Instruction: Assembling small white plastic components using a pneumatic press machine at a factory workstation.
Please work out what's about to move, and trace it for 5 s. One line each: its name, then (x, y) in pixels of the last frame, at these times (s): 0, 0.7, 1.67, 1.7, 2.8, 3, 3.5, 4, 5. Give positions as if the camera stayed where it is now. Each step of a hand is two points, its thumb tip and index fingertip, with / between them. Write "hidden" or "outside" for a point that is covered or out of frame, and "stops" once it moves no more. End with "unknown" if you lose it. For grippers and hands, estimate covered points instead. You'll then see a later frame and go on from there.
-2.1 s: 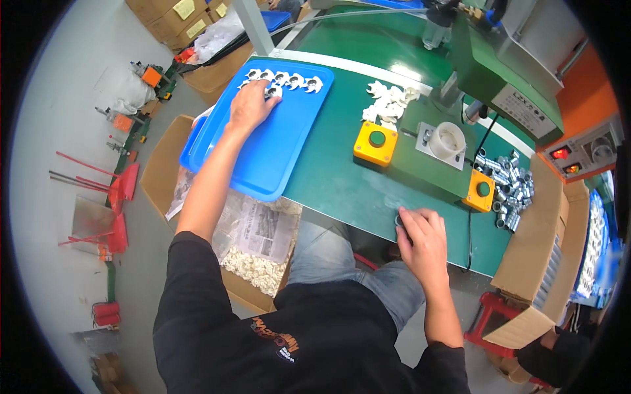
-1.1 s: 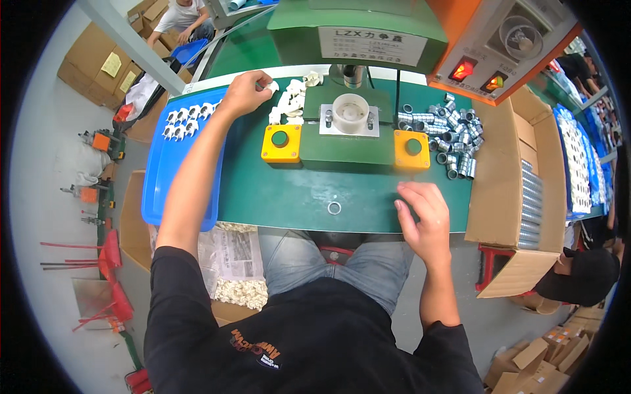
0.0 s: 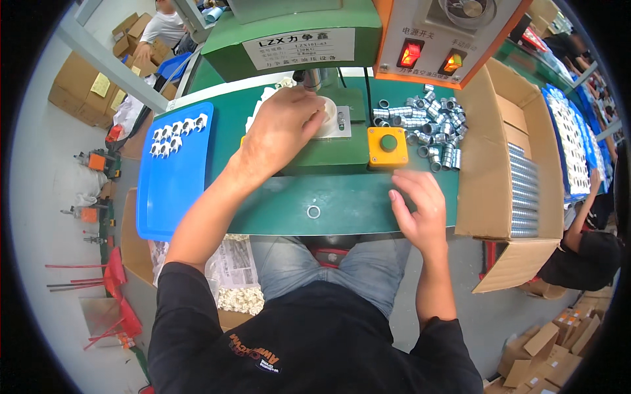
white plastic part: (324, 114) (318, 110) (318, 110) (312, 112) (187, 151) (191, 151) (184, 147) stops
white plastic part: hidden hidden hidden hidden hidden hidden hidden (252, 103) (316, 110)
metal sleeve: (314, 212) (314, 212) (316, 211) (317, 210) (310, 80) stops
left hand: (321, 119)/(322, 104) (267, 168)/(260, 148) (267, 141)/(262, 130) (271, 139)/(266, 128) (197, 156)/(186, 146) (200, 158)/(191, 148) (234, 129)/(227, 118) (261, 109)/(250, 100) (320, 104)/(312, 93)
right hand: (393, 194)/(397, 181) (382, 167)/(393, 144) (322, 221)/(324, 203) (323, 221)/(325, 203) (322, 89)/(338, 72) (326, 93)/(340, 75) (330, 93)/(355, 63) (417, 140)/(431, 115) (387, 161)/(395, 141)

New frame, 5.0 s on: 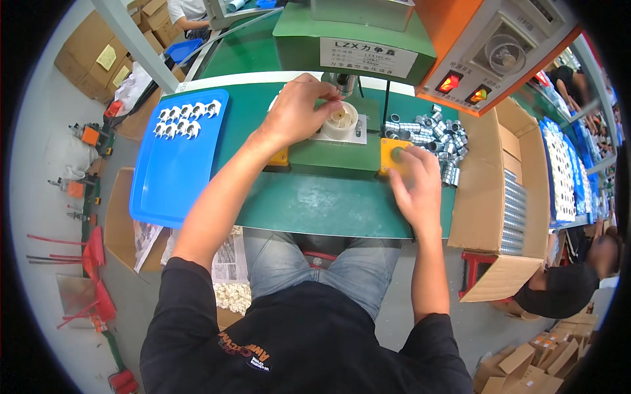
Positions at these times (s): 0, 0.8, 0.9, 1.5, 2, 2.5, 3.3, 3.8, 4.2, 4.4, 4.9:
white plastic part: (337, 114) (340, 115) (341, 114) (335, 113) (337, 113) (339, 119) (339, 119) (339, 119) (346, 93) (347, 91) (214, 115)
metal sleeve: hidden hidden hidden hidden hidden hidden hidden hidden (418, 106) (424, 118) (352, 85)
left hand: (342, 109)/(334, 97) (349, 105)/(335, 94) (348, 111)/(332, 102) (344, 124)/(321, 110) (339, 129)/(321, 105) (286, 150)/(278, 123) (276, 167)/(267, 144) (276, 160)/(269, 136) (351, 103)/(329, 76) (361, 97)/(342, 80) (215, 119)/(206, 114)
right hand: (394, 172)/(405, 154) (393, 174)/(405, 154) (393, 174)/(404, 154) (387, 177)/(400, 155) (384, 177)/(399, 155) (390, 180)/(405, 156) (391, 173)/(401, 155) (387, 118)/(396, 109) (409, 110)/(418, 104) (417, 120)/(427, 113) (347, 99)/(377, 75)

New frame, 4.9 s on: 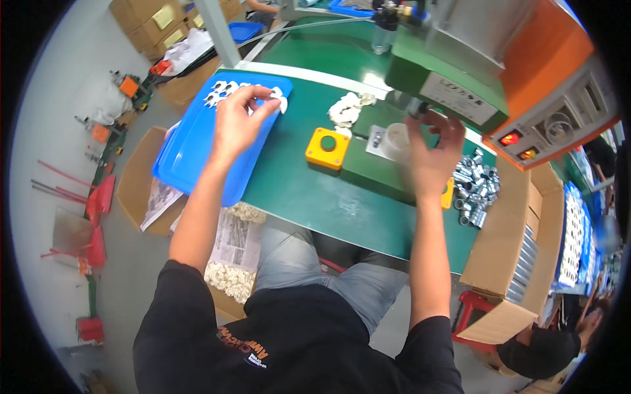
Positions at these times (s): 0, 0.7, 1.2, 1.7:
white plastic part: (277, 100) (264, 109) stops
left hand: (277, 105)/(268, 97) (262, 113)/(259, 106) (259, 117)/(248, 116) (320, 108)/(320, 95)
right hand: (408, 122)/(439, 107) (417, 133)/(440, 117) (452, 195)/(466, 183) (434, 209)/(446, 191)

